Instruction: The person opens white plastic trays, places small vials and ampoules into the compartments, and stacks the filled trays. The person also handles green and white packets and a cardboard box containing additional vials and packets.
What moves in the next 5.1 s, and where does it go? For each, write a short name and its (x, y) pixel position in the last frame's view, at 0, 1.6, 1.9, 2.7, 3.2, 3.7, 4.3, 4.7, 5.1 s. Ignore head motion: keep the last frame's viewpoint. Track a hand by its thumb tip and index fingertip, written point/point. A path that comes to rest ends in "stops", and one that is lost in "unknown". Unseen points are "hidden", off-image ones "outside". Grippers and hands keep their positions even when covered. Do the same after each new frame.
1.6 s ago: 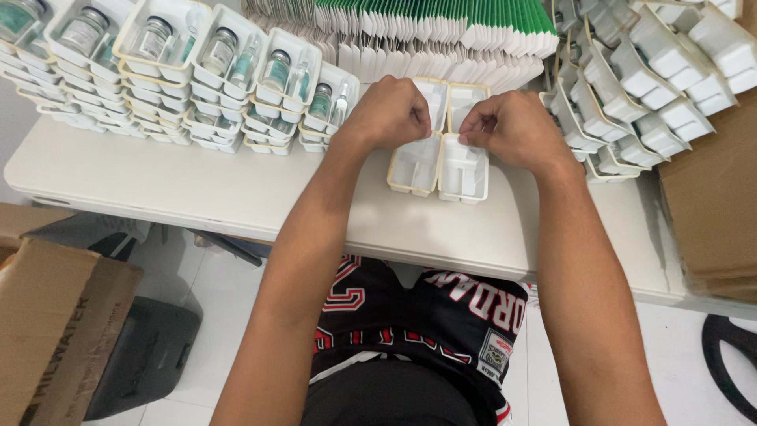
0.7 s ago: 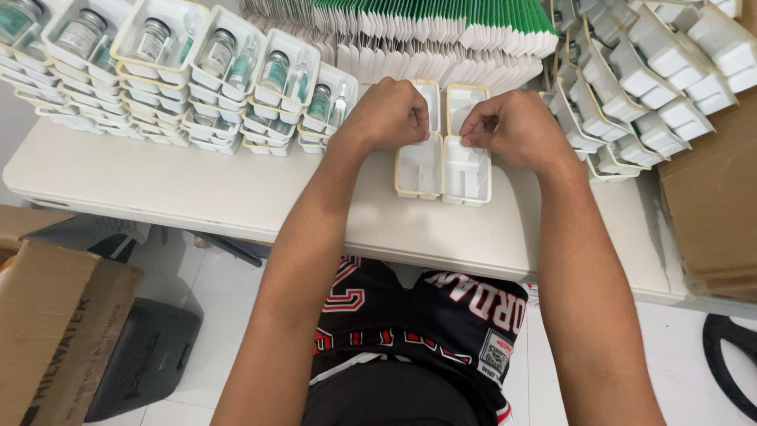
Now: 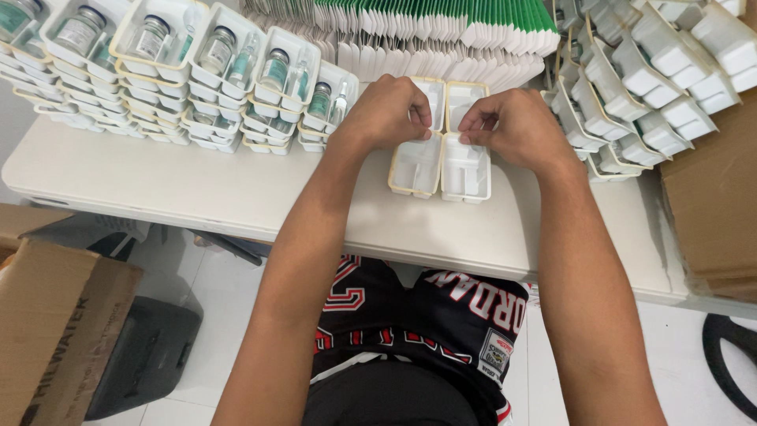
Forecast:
white plastic tray with yellowed rim: (415, 167) (538, 98) stops
white plastic tray: (466, 168) (505, 135) stops
left hand: (421, 137)/(423, 128) outside outside outside outside outside outside outside outside
right hand: (465, 142)/(466, 129) outside outside outside outside outside outside outside outside

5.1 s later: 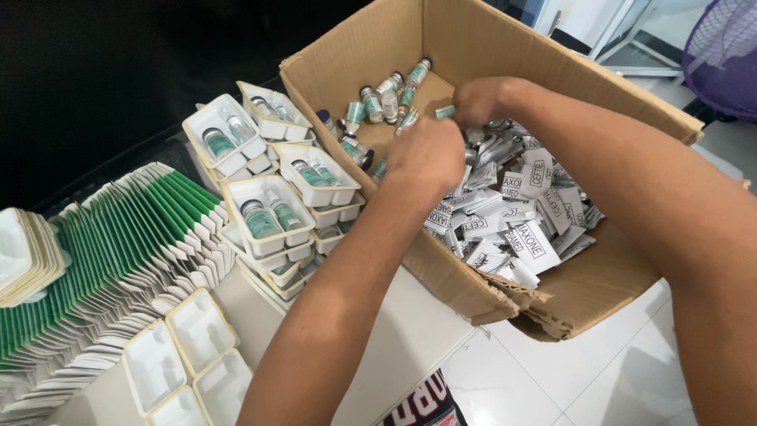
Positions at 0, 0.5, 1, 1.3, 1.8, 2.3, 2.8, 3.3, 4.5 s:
glass vial with teal label and dark cap: hidden hidden (465, 70) (437, 89) (419, 94) (423, 90) (416, 104) (399, 107) (398, 114)
left hand: (444, 155)/(443, 148) (438, 92)/(429, 78) (412, 36)/(389, 44) (377, 19)/(416, 42) (374, 39)/(414, 50) (392, 34)/(423, 30) (408, 36)/(428, 31) (374, 46)/(394, 52) (373, 52)/(392, 56)
right hand: (456, 128)/(470, 125) (460, 141)/(466, 125) (430, 57)/(435, 67) (401, 70)/(407, 60) (383, 31)/(403, 43) outside/(403, 8) outside/(402, 23) (413, 129)/(407, 113) (390, 149)/(370, 129)

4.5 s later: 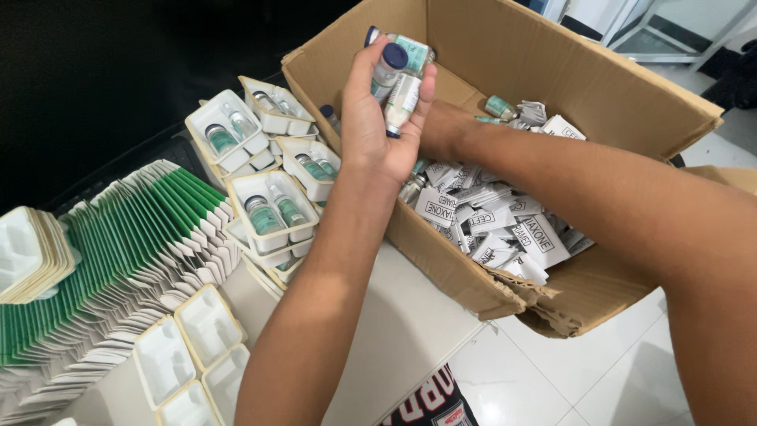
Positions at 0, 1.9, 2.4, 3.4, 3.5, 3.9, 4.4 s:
glass vial with teal label and dark cap: (402, 104) hidden outside hidden hidden hidden hidden
bunch of glass ampoules with teal labels: hidden (403, 247) (388, 351) (370, 337) (369, 339) (352, 350) (379, 354)
right hand: (393, 141)/(372, 121) (364, 245)/(377, 242) (376, 353)/(392, 336) (383, 344)/(375, 336) (381, 344)/(376, 339) (347, 348)/(366, 339) (375, 337)/(371, 324)

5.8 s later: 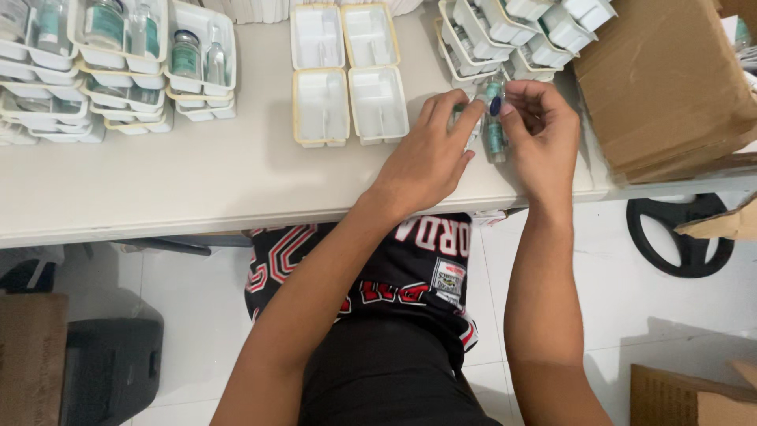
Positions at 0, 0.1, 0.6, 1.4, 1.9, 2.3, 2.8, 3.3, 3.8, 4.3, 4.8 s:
glass vial with teal label and dark cap: hidden hidden hidden hidden hidden hidden hidden hidden hidden (422, 40) outside
glass vial with teal label and dark cap: hidden hidden hidden hidden hidden hidden hidden hidden (481, 121) (399, 25) outside
glass vial with teal label and dark cap: hidden hidden (471, 139) (476, 141) (477, 143) (479, 141) (479, 142) (481, 143) (477, 141) (402, 68) (304, 21)
bunch of glass ampoules with teal labels: (497, 133) (497, 132) (502, 131) (510, 133) (517, 130) (524, 127) (525, 120) (540, 118) (524, 115) stops
left hand: (470, 155)/(480, 103) (470, 156)/(482, 106) (475, 159)/(473, 99) (475, 159)/(479, 93) (473, 159)/(471, 102) (472, 159)/(475, 104) (473, 159)/(476, 105) (474, 161)/(480, 104) (477, 159)/(481, 100) (438, 61)/(420, 14) outside
right hand: (505, 106)/(509, 89) (506, 107)/(509, 89) (505, 107)/(508, 89) (539, 101)/(534, 88) (520, 118)/(527, 102) (506, 128)/(520, 113) (522, 127)/(532, 115) (524, 121)/(532, 113) (497, 138)/(506, 121) (456, 24)/(470, 0) (310, 13)/outside

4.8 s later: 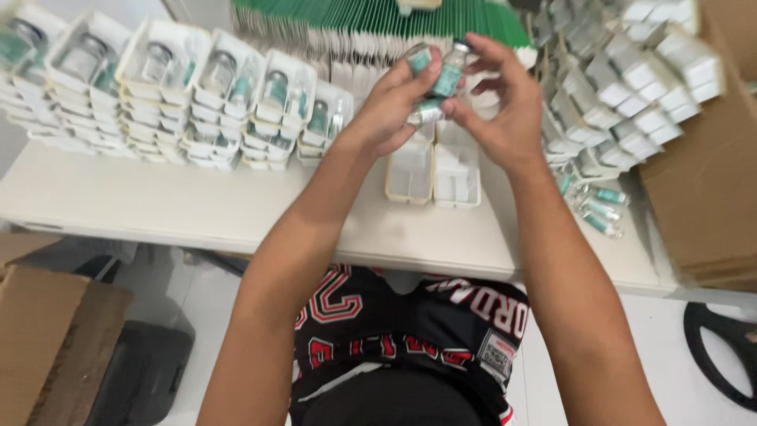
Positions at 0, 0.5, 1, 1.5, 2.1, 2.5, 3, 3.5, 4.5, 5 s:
glass vial with teal label and dark cap: (450, 71) (479, 70) (453, 117) (451, 125) stops
glass vial with teal label and dark cap: (418, 60) (420, 81) (406, 68) (424, 81) (427, 87) hidden hidden hidden hidden hidden
glass vial with teal label and dark cap: (426, 112) (419, 119) (403, 100) (411, 108) (417, 113) (421, 115) (426, 119) (432, 111) (404, 189) (404, 189)
left hand: (429, 71)/(442, 67) (416, 59)/(437, 71) (402, 54)/(401, 50) (422, 73)/(411, 63) (434, 103)/(412, 99) (427, 117)/(401, 109) (407, 63)/(436, 70) (413, 62)/(435, 75) (417, 66)/(402, 57) (453, 88)/(446, 84)
right hand: (442, 113)/(468, 50) (467, 89)/(499, 42) (456, 140)/(459, 95) (444, 118)/(453, 79) (458, 98)/(458, 66) (453, 100)/(452, 72) (420, 135)/(431, 85) (431, 126)/(439, 91) (415, 209)/(413, 170) (539, 191)/(552, 174)

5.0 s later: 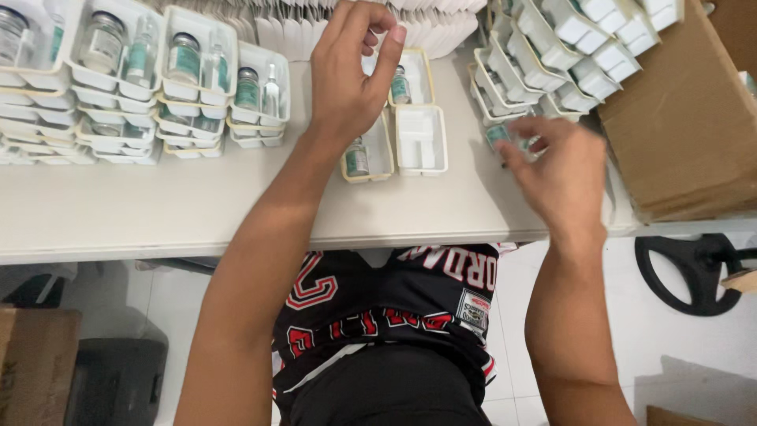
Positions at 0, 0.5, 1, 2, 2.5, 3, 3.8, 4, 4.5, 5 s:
white plastic tray: (421, 140) (421, 140) (421, 140) (459, 150) (449, 143) (443, 139) (432, 134) stops
glass vial with teal label and dark cap: (499, 135) (486, 129) (423, 141) (440, 153) (437, 145) (436, 143) (425, 150) (422, 152) (413, 158) (413, 158)
bunch of glass ampoules with teal labels: (570, 159) (570, 159) (570, 159) (573, 152) (571, 154) (568, 152) (559, 171) (557, 178) (519, 178) (503, 175)
left hand: (398, 29)/(389, 26) (381, 51)/(382, 33) (376, 80)/(384, 57) (452, 136)/(440, 122) (435, 190)/(434, 135) (436, 177)/(443, 121) (480, 170)/(475, 93) (482, 155)/(475, 81) (476, 141)/(465, 70) (426, 50)/(405, 20)
right hand: (506, 143)/(518, 123) (503, 141)/(513, 116) (418, 116)/(411, 92) (551, 167)/(586, 131) (553, 165)/(583, 132) (551, 166)/(578, 134) (539, 183)/(581, 153) (535, 185)/(580, 160) (498, 181)/(522, 161) (478, 179)/(508, 160)

